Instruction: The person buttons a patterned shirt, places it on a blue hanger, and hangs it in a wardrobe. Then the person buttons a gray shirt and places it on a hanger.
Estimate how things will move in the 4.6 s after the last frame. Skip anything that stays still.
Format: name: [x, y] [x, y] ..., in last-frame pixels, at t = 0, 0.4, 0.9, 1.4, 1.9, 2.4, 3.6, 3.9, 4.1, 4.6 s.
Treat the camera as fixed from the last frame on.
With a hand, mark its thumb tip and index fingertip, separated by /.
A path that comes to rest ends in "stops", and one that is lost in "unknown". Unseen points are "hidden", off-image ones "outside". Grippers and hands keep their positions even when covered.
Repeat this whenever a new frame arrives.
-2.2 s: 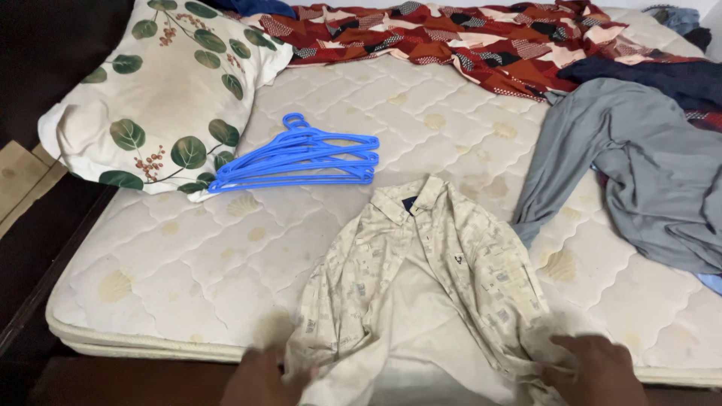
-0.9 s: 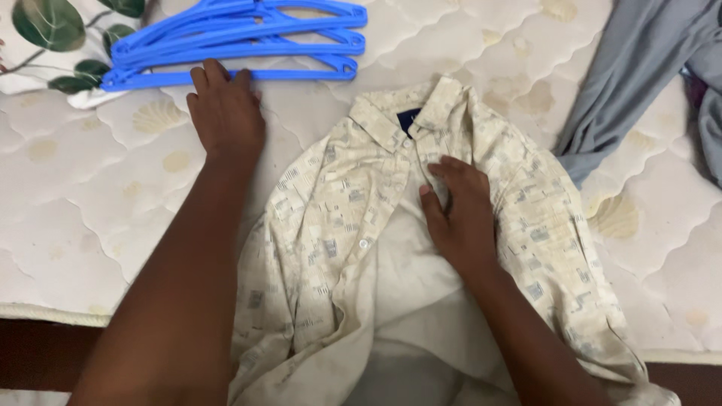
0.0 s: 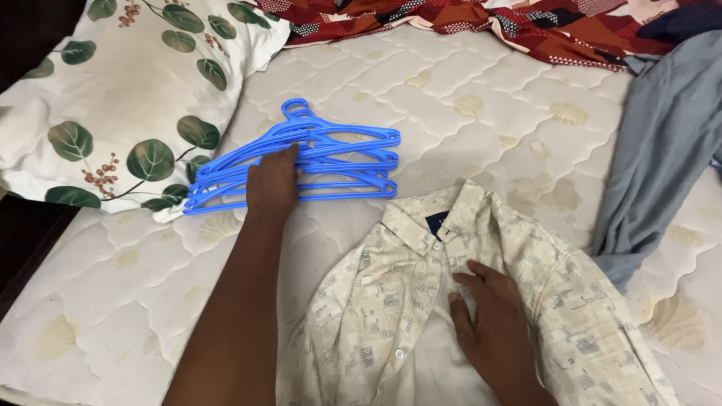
cream patterned shirt: [451, 321] [451, 321] [455, 327] [456, 337] [460, 348] [465, 350] [468, 356] [471, 358] [474, 359] [481, 357]
blue plastic hanger: [300, 135] [302, 135] [327, 83] [305, 249] [376, 264] [385, 259] [413, 264] [421, 259] [422, 259] [441, 247]
left hand: [298, 171]/[296, 147] [294, 159]/[298, 154] [303, 159]/[307, 147] [349, 285]/[347, 273] [410, 293]/[405, 280] [396, 285]/[414, 274] [365, 277]/[369, 269] [310, 260]/[328, 256] [350, 278]/[322, 247] [350, 280]/[337, 275]
right hand: [456, 299]/[460, 277] [457, 295]/[462, 273] [472, 299]/[473, 274] [538, 293]/[544, 252] [555, 284]/[519, 274] [515, 307]/[495, 315] [464, 297]/[456, 284] [468, 295]/[460, 281] [468, 297]/[461, 282] [472, 304]/[462, 282]

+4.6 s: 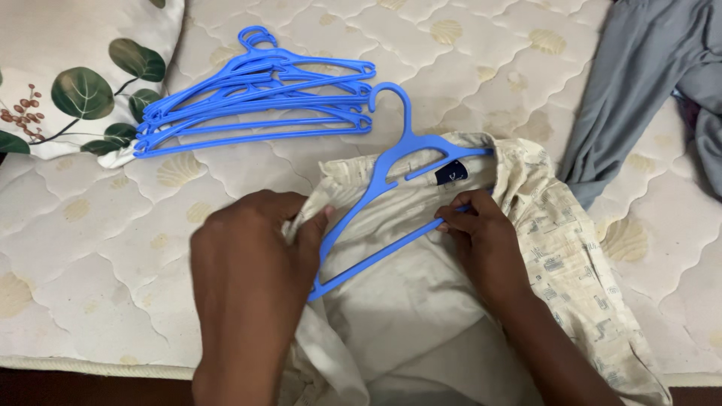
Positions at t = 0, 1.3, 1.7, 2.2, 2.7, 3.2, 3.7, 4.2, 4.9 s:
cream patterned shirt: [451, 282] [435, 298] [430, 298] [435, 296] [427, 306] [489, 378] outside outside [429, 304]
blue plastic hanger: [415, 178] [414, 190] [395, 185] [397, 185] [442, 177] [494, 118] hidden [721, 175] [435, 196]
left hand: [326, 211]/[312, 207] [399, 265]/[395, 241] [374, 253]/[375, 243] [344, 241]/[325, 216] [310, 241]/[326, 210] [296, 216]/[263, 159] unknown
right hand: [446, 232]/[437, 211] [512, 187]/[516, 171] [450, 205]/[460, 197] [470, 212]/[468, 196] [503, 203]/[537, 143] [679, 148]/[674, 121] unknown

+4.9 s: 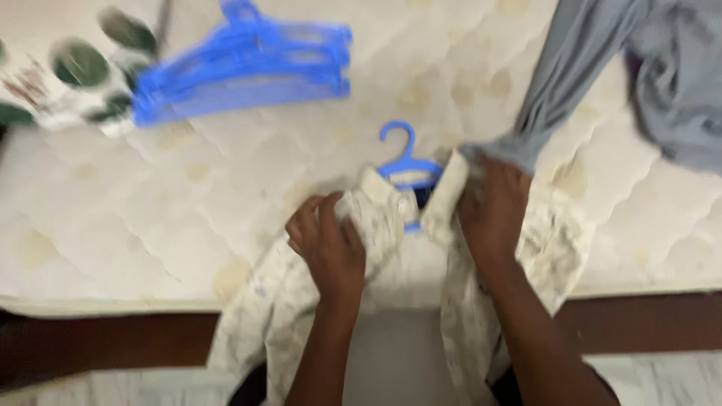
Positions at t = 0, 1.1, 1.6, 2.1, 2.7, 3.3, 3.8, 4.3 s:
cream patterned shirt: [406, 282] [408, 264] stops
blue plastic hanger: [411, 178] [399, 168] stops
left hand: [348, 223]/[340, 202] [407, 209]/[401, 212] [404, 211]/[401, 219] [416, 207]/[416, 212] [416, 208]/[420, 216] [415, 206]/[417, 211] stops
right hand: [472, 195]/[477, 158] [428, 214]/[432, 208] [436, 217]/[443, 214] [432, 210]/[433, 214] [427, 215]/[428, 216] [429, 222]/[424, 209] [429, 222]/[422, 211] [424, 215]/[423, 215]

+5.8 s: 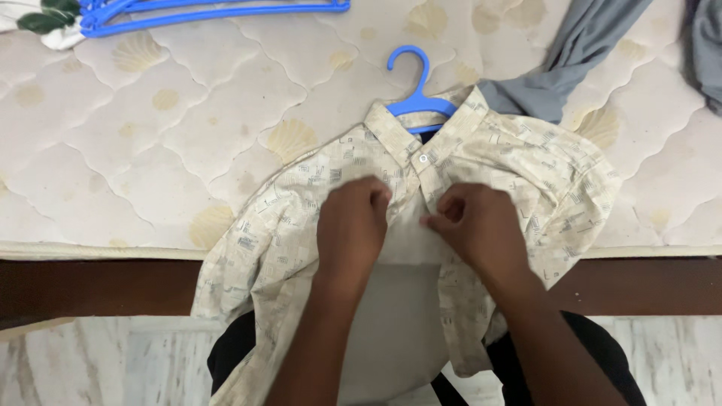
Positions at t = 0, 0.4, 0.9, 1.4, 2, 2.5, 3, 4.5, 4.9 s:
cream patterned shirt: [406, 242] [403, 232] [410, 222] [412, 221] [413, 221] [413, 220] [410, 222] [410, 238] [415, 251]
blue plastic hanger: [422, 115] [422, 115] [422, 115] [422, 115] [422, 115] [422, 115] [422, 115] [429, 113] [465, 118]
left hand: [385, 192]/[387, 194] [398, 207]/[393, 207] [411, 203]/[411, 205] [415, 202]/[411, 207] [423, 200]/[422, 207] [422, 201]/[420, 209] [423, 200]/[415, 207] [336, 164]/[332, 133] [324, 167]/[337, 141]
right hand: [425, 218]/[442, 213] [443, 212]/[442, 204] [425, 210]/[433, 205] [436, 210]/[437, 200] [437, 212]/[435, 208] [435, 213]/[434, 207] [433, 213]/[429, 206] [498, 165]/[507, 116] [522, 152]/[526, 131]

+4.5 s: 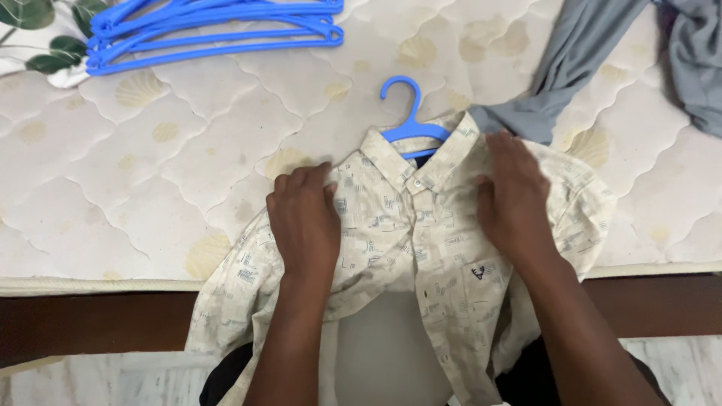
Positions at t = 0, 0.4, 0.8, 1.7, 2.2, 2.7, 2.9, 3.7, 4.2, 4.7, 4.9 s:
cream patterned shirt: [406, 259] [411, 272] [492, 331] hidden [618, 282] [429, 218] [433, 225] [434, 221] [436, 222] stops
blue plastic hanger: [415, 140] [443, 140] outside hidden hidden outside [422, 10] [422, 75] stops
left hand: [331, 190]/[326, 161] [319, 194]/[330, 170] [290, 107]/[257, 70] unknown
right hand: [487, 185]/[491, 138] [508, 172]/[511, 152] outside unknown

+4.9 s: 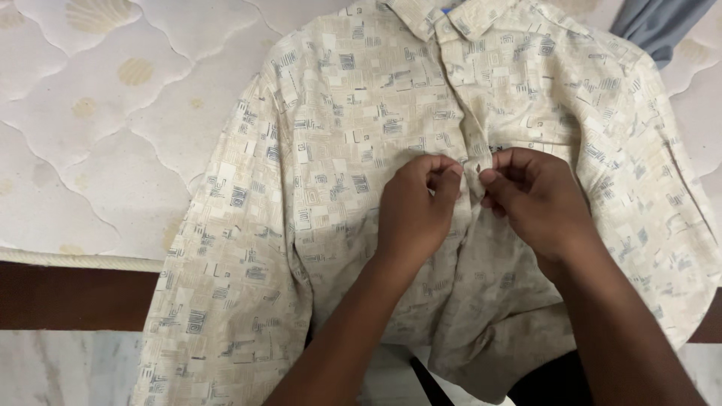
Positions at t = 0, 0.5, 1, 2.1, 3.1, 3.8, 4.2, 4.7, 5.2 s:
right hand: [481, 175]/[477, 180] [484, 172]/[490, 168] [472, 176]/[468, 176] [474, 177]/[461, 169] [470, 177]/[472, 167] [471, 178]/[471, 168] [471, 181]/[471, 167] [473, 177]/[488, 160] [470, 174]/[488, 162]

